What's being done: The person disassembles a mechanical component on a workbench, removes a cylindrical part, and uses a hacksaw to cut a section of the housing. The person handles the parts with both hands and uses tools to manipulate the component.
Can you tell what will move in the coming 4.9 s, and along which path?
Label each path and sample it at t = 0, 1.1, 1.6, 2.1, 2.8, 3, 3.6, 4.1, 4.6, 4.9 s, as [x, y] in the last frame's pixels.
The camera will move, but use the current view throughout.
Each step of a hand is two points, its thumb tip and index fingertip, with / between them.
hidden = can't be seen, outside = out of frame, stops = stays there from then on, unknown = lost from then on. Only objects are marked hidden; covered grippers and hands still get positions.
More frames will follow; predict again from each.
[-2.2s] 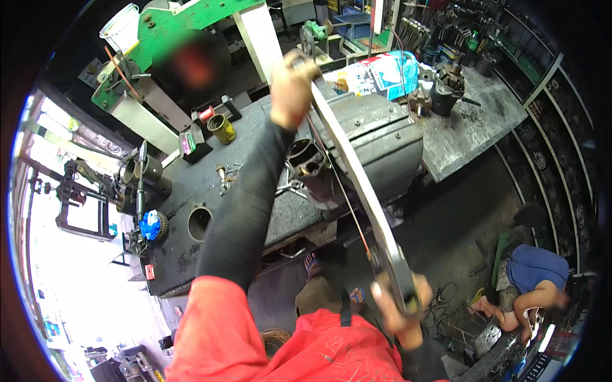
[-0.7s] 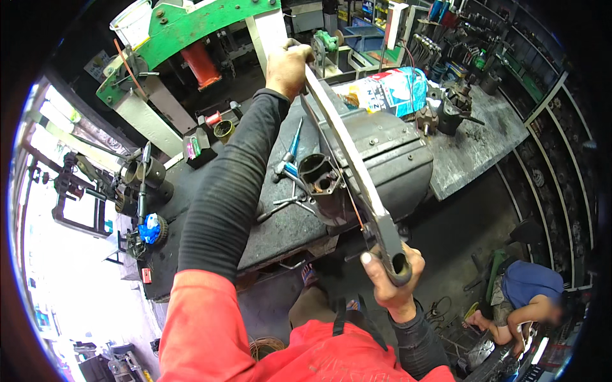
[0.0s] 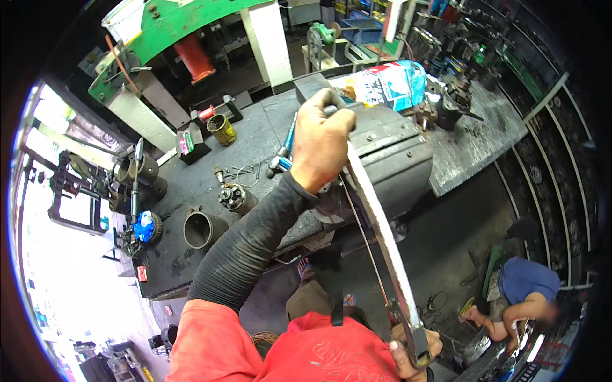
silver-framed hacksaw: [379, 224] [362, 167] [367, 190] [374, 222] [347, 161] [370, 228] [354, 241] [327, 201] [318, 186] [321, 211]
left hand: [336, 102]/[334, 107] [316, 63]/[317, 64] [318, 73]/[319, 74] [323, 86]/[326, 92] [310, 58]/[305, 59] [324, 97]/[322, 105] [314, 80]/[321, 88] [307, 54]/[312, 54] [286, 53]/[281, 42] [275, 213]/[253, 181]
right hand: [382, 328]/[388, 324] [376, 284]/[385, 288] [378, 292]/[387, 297] [381, 317]/[388, 313] [368, 276]/[376, 276] [381, 320]/[387, 314] [376, 354]/[385, 332] [351, 309]/[361, 283] [342, 298]/[351, 271] [360, 325]/[371, 298]

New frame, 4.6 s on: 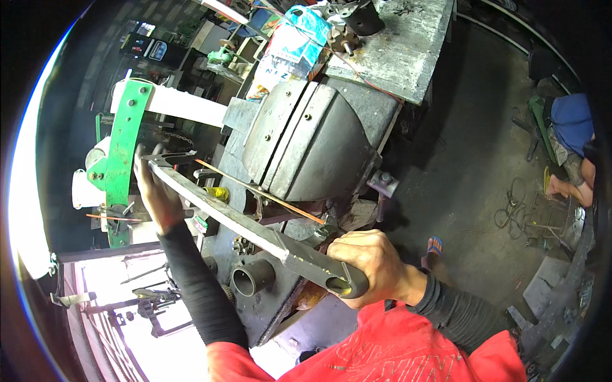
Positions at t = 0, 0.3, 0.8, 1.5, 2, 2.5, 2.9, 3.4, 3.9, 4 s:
silver-framed hacksaw: [244, 225] [270, 236] [287, 183] [307, 204] [310, 203] [289, 197] [314, 217] [280, 190] [263, 182] [260, 184]
left hand: [156, 157]/[154, 145] [278, 238]/[251, 223] [297, 213]/[266, 198] [294, 213]/[267, 191] [292, 214]/[264, 187] [294, 212]/[267, 187] [293, 211]/[264, 187] [296, 210]/[259, 190] [295, 210]/[262, 189] [296, 211]/[266, 189]
right hand: [343, 296]/[336, 267] [364, 319]/[371, 285] [378, 277]/[385, 272] [374, 299]/[382, 292] [379, 311]/[387, 305] [356, 290]/[368, 282] [372, 312]/[385, 304] [353, 282]/[367, 282] [347, 266]/[363, 267] [344, 261]/[360, 263]

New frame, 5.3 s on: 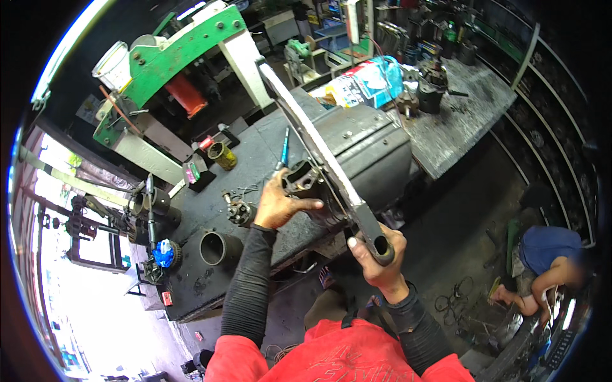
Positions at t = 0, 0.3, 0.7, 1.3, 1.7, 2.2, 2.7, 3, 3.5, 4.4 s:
silver-framed hacksaw: [323, 155] [339, 218] [339, 220] [319, 177] [328, 219] [339, 186] [322, 160] [347, 203] [382, 172] [350, 200]
left hand: [318, 205]/[292, 173] [306, 203]/[298, 174] [296, 198]/[288, 171] [295, 195]/[283, 171] [298, 199]/[291, 171] [319, 204]/[302, 172] [321, 201]/[303, 171] [316, 204]/[303, 171] [319, 199]/[305, 180] [319, 204]/[293, 178]
right hand: [358, 250]/[367, 257] [374, 306]/[376, 294] [369, 307]/[370, 305] [347, 273]/[353, 259] [360, 295]/[366, 291] [369, 290]/[375, 290] [353, 250]/[364, 256] [374, 295]/[381, 292] [411, 291]/[416, 286] [385, 305]/[392, 294]

